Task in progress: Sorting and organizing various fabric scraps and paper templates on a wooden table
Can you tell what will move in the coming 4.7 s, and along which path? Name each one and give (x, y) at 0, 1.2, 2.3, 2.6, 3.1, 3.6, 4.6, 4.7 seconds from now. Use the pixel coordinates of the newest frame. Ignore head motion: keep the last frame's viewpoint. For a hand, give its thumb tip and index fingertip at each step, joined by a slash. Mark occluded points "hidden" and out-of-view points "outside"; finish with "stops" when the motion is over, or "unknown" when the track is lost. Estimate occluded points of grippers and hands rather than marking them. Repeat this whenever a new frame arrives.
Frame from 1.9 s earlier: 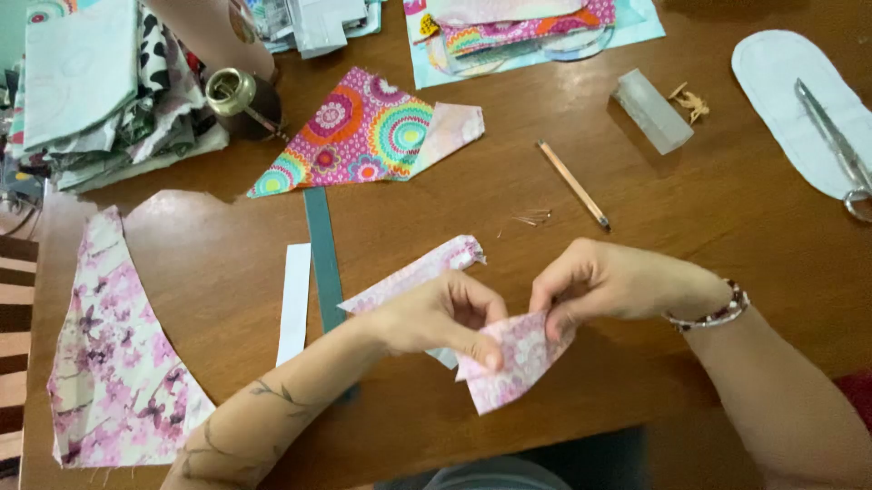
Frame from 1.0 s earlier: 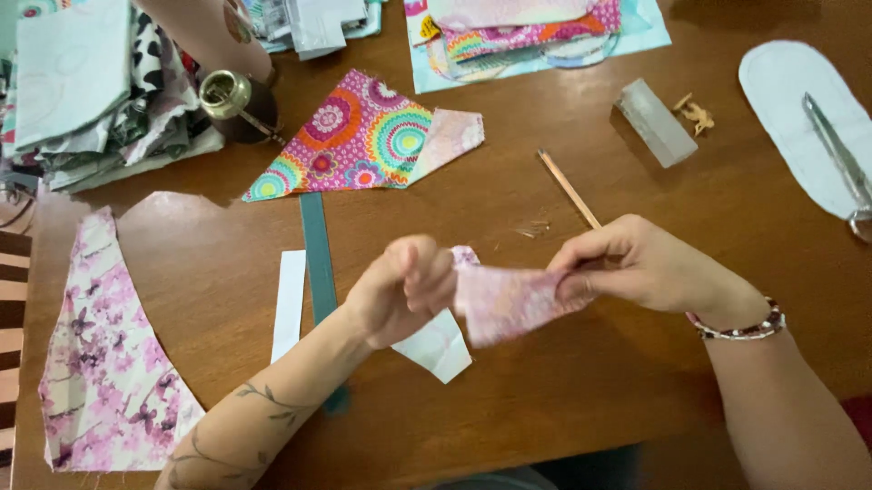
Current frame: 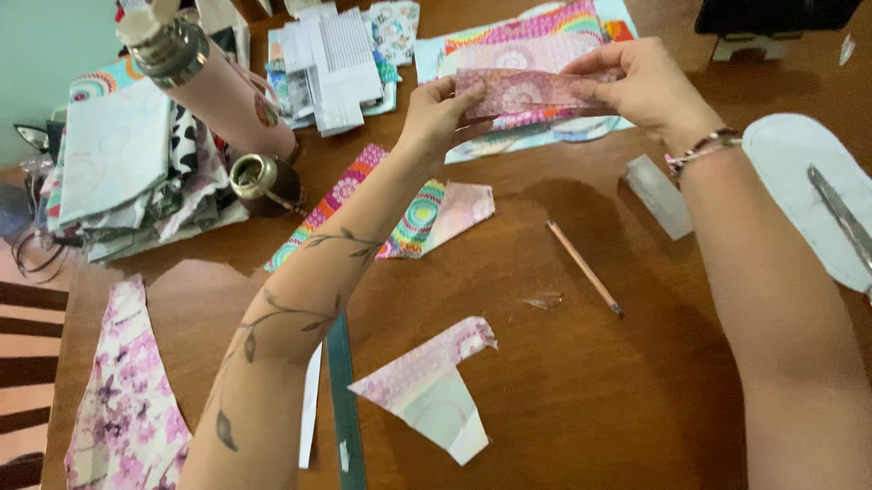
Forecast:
pink patterned oval fabric piece: (529, 94) (518, 70) (512, 66) (517, 59) (530, 11) (518, 68) hidden hidden
stack of pale oval fabric pieces: (525, 57) (525, 57) (521, 51) (523, 48) (527, 16) (521, 85) (526, 66) (528, 67)
left hand: (483, 87)/(483, 88) (510, 110)/(507, 69) (508, 99)/(483, 80) (487, 85)/(479, 79) (475, 9)/(476, 14) (462, 85)/(486, 82) (481, 60)/(456, 53) (487, 66)/(447, 46)
right hand: (561, 87)/(563, 77) (507, 106)/(529, 60) (536, 89)/(520, 69) (531, 103)/(527, 64) (576, 8)/(560, 3) (574, 94)/(553, 71) (565, 45)/(589, 45) (565, 48)/(592, 1)

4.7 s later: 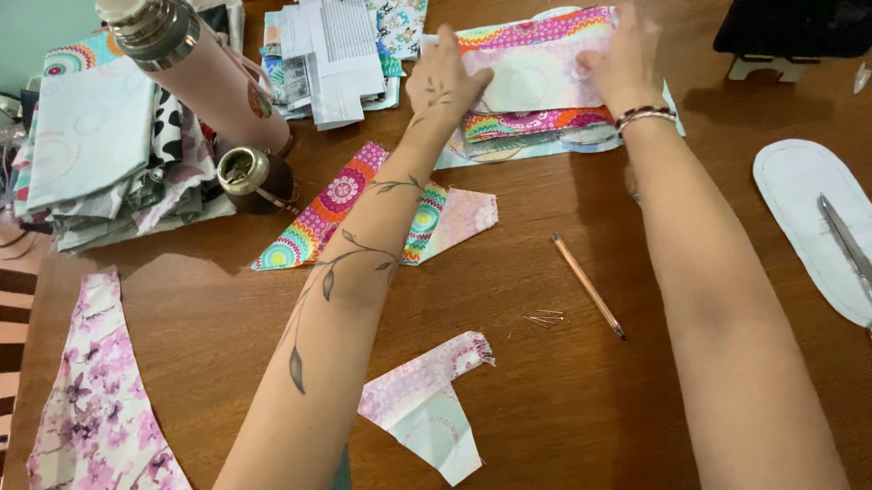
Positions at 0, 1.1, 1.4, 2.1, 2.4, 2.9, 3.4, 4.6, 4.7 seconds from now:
left hand: (493, 71)/(452, 46) (527, 93)/(506, 53) (527, 94)/(507, 51) (514, 195)/(512, 131) (312, 362)/(310, 319) (306, 396)/(290, 342) (353, 411)/(340, 375) (381, 279)/(400, 236) (390, 275)/(397, 235)
right hand: (577, 60)/(609, 12) (534, 83)/(548, 45) (534, 81)/(549, 44) (532, 86)/(548, 50) (531, 84)/(551, 47) (441, 278)/(401, 222) (424, 317)/(417, 283) outside unknown

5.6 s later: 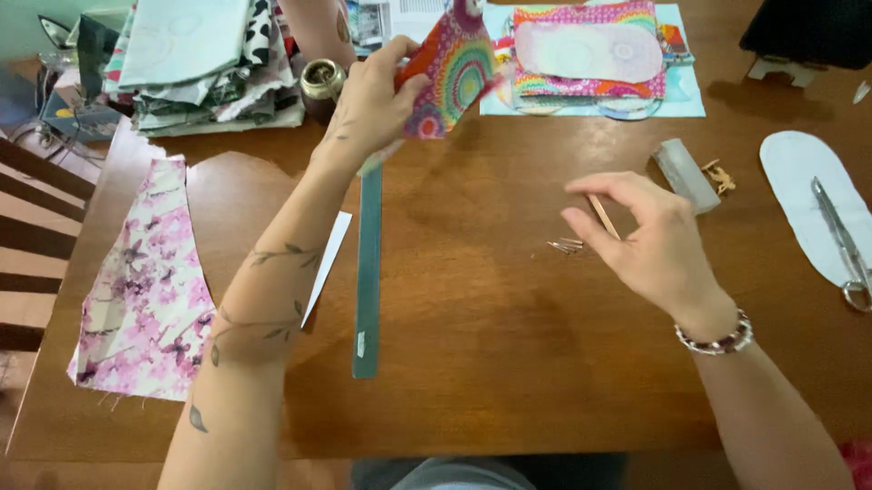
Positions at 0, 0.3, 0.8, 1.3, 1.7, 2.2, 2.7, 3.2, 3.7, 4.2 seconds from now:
bright mandala-print triangular fabric scrap: (443, 79) (494, 92) (496, 137) (465, 142) (440, 165) (442, 163) (440, 163) (447, 170) (453, 182) (452, 170)
printed paper templates: (402, 20) (402, 20) (402, 20) (402, 20) (402, 20) (402, 20) (402, 20) (402, 20) (402, 20) outside
left hand: (423, 77)/(418, 69) (469, 88)/(469, 76) (496, 116)/(488, 102) (478, 122)/(470, 111) (457, 143)/(451, 135) (457, 143)/(451, 136) (458, 143)/(452, 136) (455, 145)/(452, 138) (454, 146)/(450, 140) (449, 132)/(448, 128)
right hand: (569, 212)/(569, 189) (531, 110)/(555, 79) (520, 110)/(532, 87) (517, 114)/(528, 109) (502, 161)/(501, 141) (484, 200)/(486, 168) (484, 199)/(487, 169) (470, 107)/(477, 108) (404, 70)/(385, 16) outside

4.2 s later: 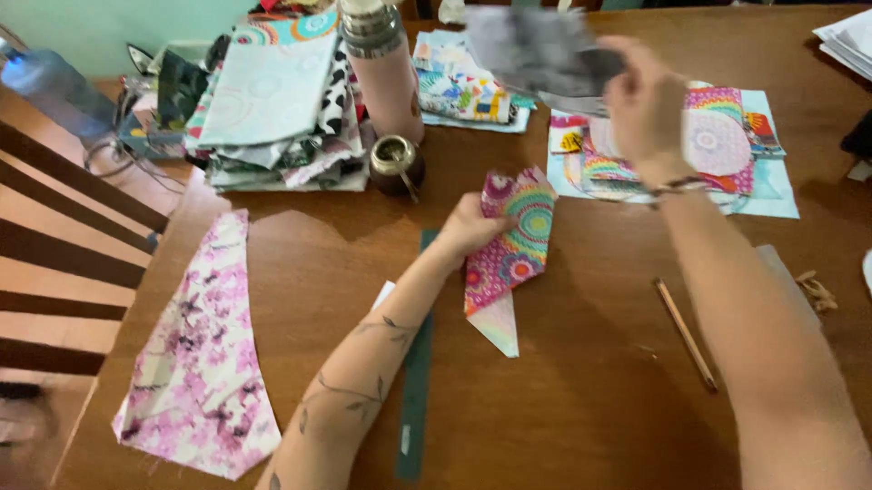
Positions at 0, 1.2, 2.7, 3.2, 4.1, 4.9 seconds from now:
bright mandala-print triangular fabric scrap: (511, 245) (491, 79) (517, 91) (516, 81) (529, 73) hidden
printed paper templates: (542, 57) (797, 85) (706, 89) (741, 93) hidden (515, 90)
left hand: (518, 219)/(516, 213) (484, 60)/(464, 49) (482, 101)/(465, 99) (461, 88)/(451, 75) (455, 33)/(442, 26) (558, 122)/(524, 87)
right hand: (625, 83)/(600, 44) outside (808, 115)/(798, 88) (831, 116)/(822, 97) (594, 82)/(572, 35) (583, 281)/(554, 267)

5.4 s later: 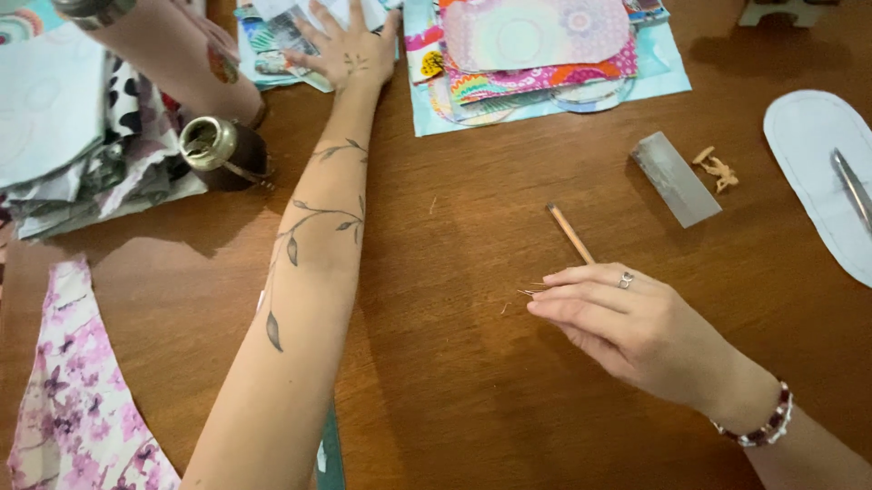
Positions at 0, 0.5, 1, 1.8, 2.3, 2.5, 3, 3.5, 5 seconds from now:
bunch of sewing pins: (531, 290) (531, 290) (531, 290) (531, 290) (531, 290) (531, 290) (533, 283) (535, 275) (531, 318)
right hand: (558, 323)/(532, 310) (571, 317)/(549, 304) (579, 315)/(558, 301) (673, 232)/(662, 232) (576, 302)/(577, 281) (548, 314)/(561, 287) (540, 302)/(550, 295) (537, 273)/(539, 275) (554, 314)/(546, 310)

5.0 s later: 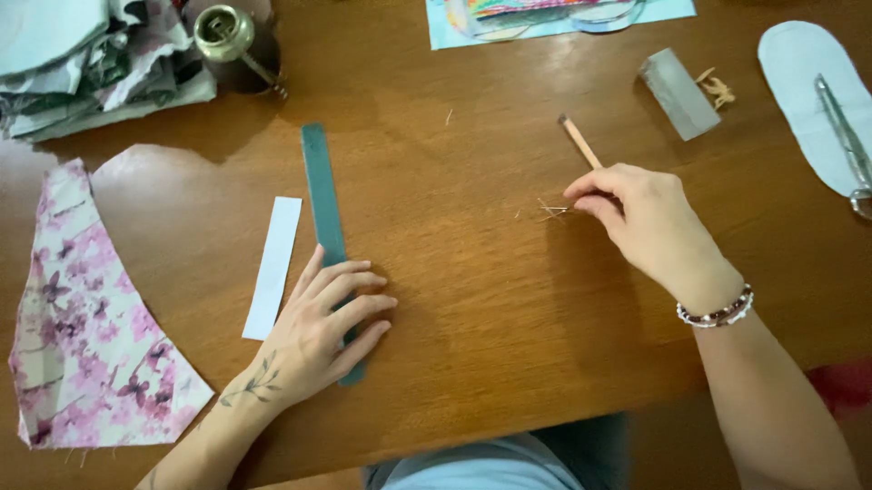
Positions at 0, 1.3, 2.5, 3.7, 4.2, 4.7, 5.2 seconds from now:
wooden pencil: (583, 147) (583, 147) (583, 147) (583, 147) (583, 152) (680, 134) (705, 141)
left hand: (386, 324)/(394, 305) (542, 214)/(536, 208) (545, 211)/(537, 209) (450, 185)/(434, 115) (505, 191)/(470, 101) (522, 356)/(482, 248) (664, 255)/(605, 161)
right hand: (577, 203)/(568, 201) (586, 199)/(575, 178) (590, 209)/(606, 206) (587, 211)/(586, 194) (616, 185)/(608, 188) (690, 172)/(688, 160) (721, 190)/(715, 176)

